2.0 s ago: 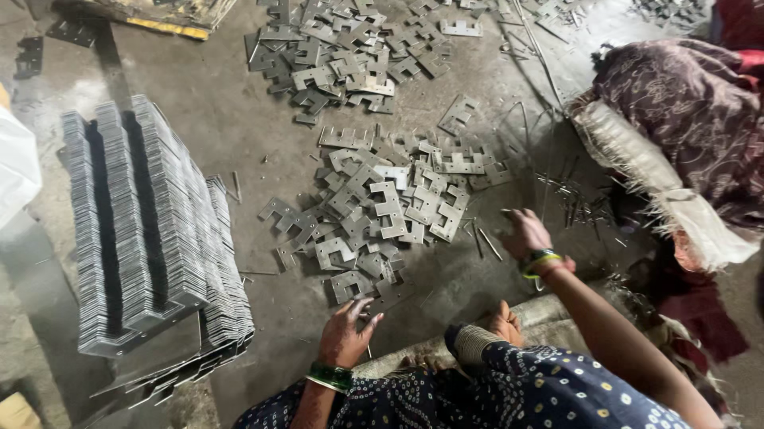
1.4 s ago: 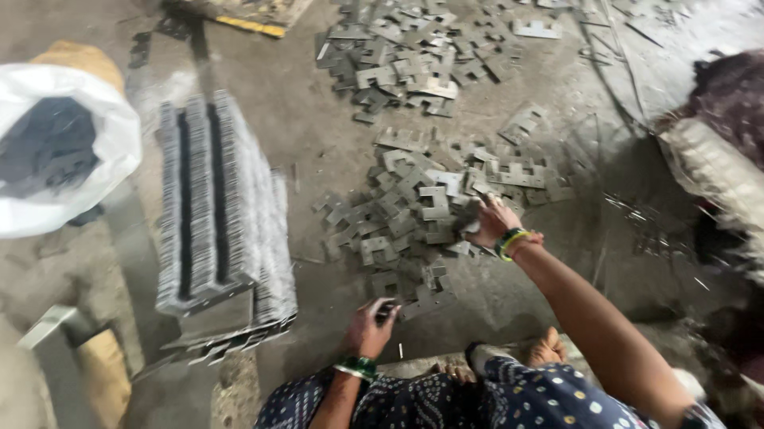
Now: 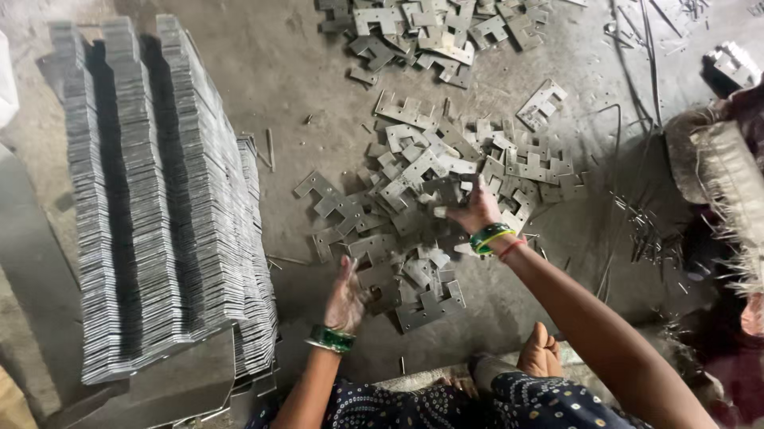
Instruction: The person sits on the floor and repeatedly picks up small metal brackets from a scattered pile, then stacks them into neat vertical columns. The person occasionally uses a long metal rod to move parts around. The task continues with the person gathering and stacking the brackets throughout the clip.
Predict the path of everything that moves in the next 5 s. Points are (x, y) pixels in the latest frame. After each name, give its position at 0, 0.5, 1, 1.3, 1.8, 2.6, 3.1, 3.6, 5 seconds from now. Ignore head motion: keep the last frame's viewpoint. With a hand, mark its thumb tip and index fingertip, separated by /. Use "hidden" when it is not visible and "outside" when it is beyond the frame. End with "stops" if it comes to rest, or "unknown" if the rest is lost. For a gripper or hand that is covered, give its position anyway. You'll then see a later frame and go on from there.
first bunch of notched metal brackets: (377, 286) (381, 280) (380, 279) (377, 283) (377, 279) (384, 271) (375, 269) (378, 266) (399, 270)
left hand: (342, 261)/(350, 258) (362, 263)/(368, 255) (348, 257)/(364, 252) (367, 270)/(361, 265) (365, 260)/(378, 251) (361, 261)/(371, 251) (364, 259)/(376, 243) (367, 260)/(371, 250) (387, 274)/(389, 253)
right hand: (442, 202)/(462, 168) (418, 195)/(390, 166) (409, 232)/(401, 221) (423, 179)/(393, 163) (416, 226)/(388, 219) (425, 215)/(416, 208) (441, 195)/(437, 184) (394, 224)/(403, 194) (453, 223)/(473, 191)

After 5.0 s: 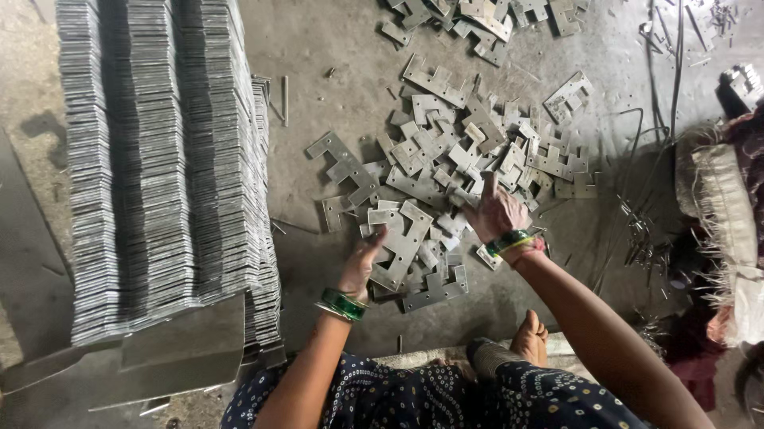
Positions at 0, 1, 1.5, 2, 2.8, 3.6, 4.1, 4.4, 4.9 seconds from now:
left hand: (383, 247)/(387, 226) (366, 236)/(378, 232) (359, 236)/(366, 218) (355, 219)/(377, 219) (365, 223)/(365, 217) (368, 231)/(371, 225) (373, 228)/(373, 226) (373, 223)/(373, 231) (375, 234)/(375, 219)
right hand: (460, 204)/(487, 175) (437, 197)/(439, 184) (443, 223)/(428, 206) (450, 223)/(442, 199) (425, 216)/(425, 206) (412, 232)/(409, 218) (429, 239)/(438, 201) (425, 245)/(416, 215) (428, 249)/(436, 202)

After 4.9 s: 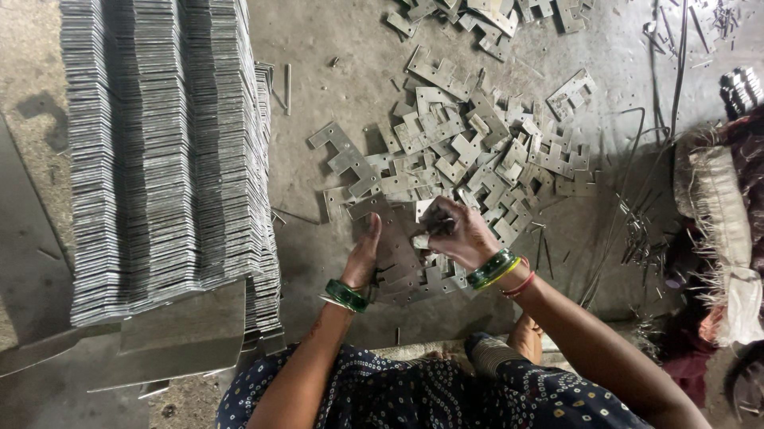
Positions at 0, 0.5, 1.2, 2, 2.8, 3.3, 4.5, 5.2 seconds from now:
first bunch of notched metal brackets: (389, 247) (393, 247) (388, 250) (383, 237) (363, 246) (362, 256) (413, 276) (436, 288)
notched metal bracket: (431, 282) (431, 282) (445, 257) hidden hidden hidden hidden hidden
left hand: (375, 229)/(375, 215) (365, 243)/(374, 213) (361, 218)/(360, 207) (345, 249)/(347, 219) (318, 234)/(314, 221) (346, 252)/(342, 240) (358, 244)/(343, 227) (421, 306)/(425, 276)
right hand: (428, 245)/(437, 198) (429, 236)/(431, 214) (444, 253)/(454, 239) (503, 235)/(499, 215) (481, 199)/(491, 180) (472, 213)/(466, 200) (443, 302)/(449, 270) (449, 298)/(458, 257)

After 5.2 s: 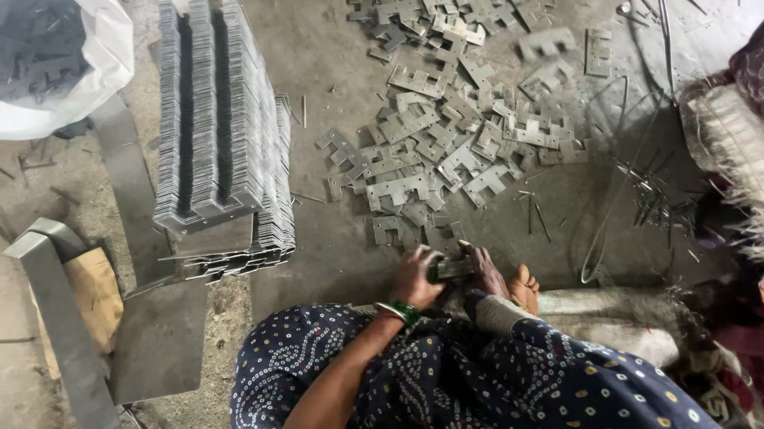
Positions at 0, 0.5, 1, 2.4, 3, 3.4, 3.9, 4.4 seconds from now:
first bunch of notched metal brackets: (451, 269) (447, 266) (412, 257) (195, 229) (219, 219) (220, 222) (215, 240) (212, 234)
left hand: (439, 286)/(440, 260) (431, 268)/(428, 257) (421, 265)/(403, 250) (149, 214)/(146, 189) (180, 206)/(155, 205) (170, 195)/(177, 192) (170, 189)/(193, 211) (165, 192)/(177, 198)
right hand: (466, 278)/(467, 240) (483, 275)/(489, 247) (463, 283)/(468, 256) (459, 280)/(464, 256) (404, 233)/(401, 205) (251, 273)/(265, 195) (270, 282)/(240, 212) (276, 264)/(239, 201)

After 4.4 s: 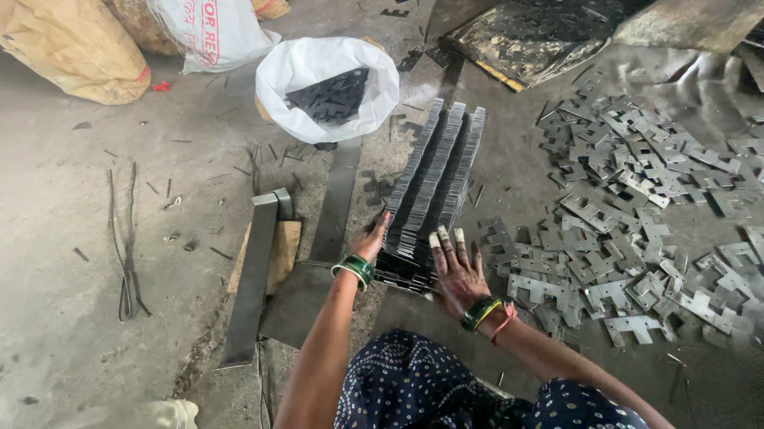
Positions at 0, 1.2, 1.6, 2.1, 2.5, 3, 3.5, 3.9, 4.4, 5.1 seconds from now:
second bunch of notched metal brackets: hidden hidden hidden (530, 278) (534, 284) (514, 286) (526, 303) (513, 297) (498, 302) (501, 308)
notched metal bracket: (542, 335) (542, 335) (547, 300) (555, 315) (552, 339) (552, 339) (552, 339) (552, 339) (552, 339) (540, 339)
left hand: (386, 215)/(379, 223) (382, 208)/(367, 192) (516, 285)/(517, 261) (531, 283)/(535, 270) (530, 293)/(526, 278) (510, 293)/(503, 289) (529, 307)/(515, 297) (502, 294)/(506, 292) (502, 298)/(485, 284) (503, 297)/(499, 290)
right hand: (435, 294)/(437, 238) (526, 340)/(536, 307) (533, 347)/(536, 312) (541, 358)/(537, 329) (566, 298)/(562, 271) (585, 309)/(587, 299) (592, 287)/(601, 290) (611, 325)/(616, 325) (563, 310)/(548, 293) (554, 353)/(544, 332)

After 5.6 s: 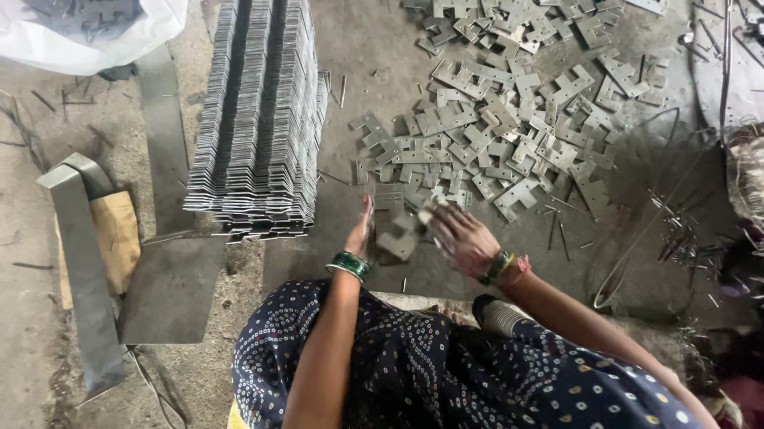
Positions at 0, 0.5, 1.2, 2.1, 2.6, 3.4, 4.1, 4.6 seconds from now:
second bunch of notched metal brackets: (388, 224) (381, 215) (396, 226) (401, 230) (394, 229) (410, 226) (408, 233) (407, 238)
left hand: (365, 202)/(379, 200) (350, 200)/(374, 194) (387, 214)/(387, 214) (384, 217)/(394, 213) (383, 218)/(392, 215) (387, 205)/(403, 217) (376, 210)/(380, 206) (372, 211)/(385, 203)
right hand: (444, 234)/(430, 213) (465, 250)/(459, 232) (466, 214)/(459, 209) (454, 200)/(452, 178) (457, 205)/(459, 193) (463, 241)/(456, 219) (459, 231)/(465, 211) (474, 261)/(476, 244)

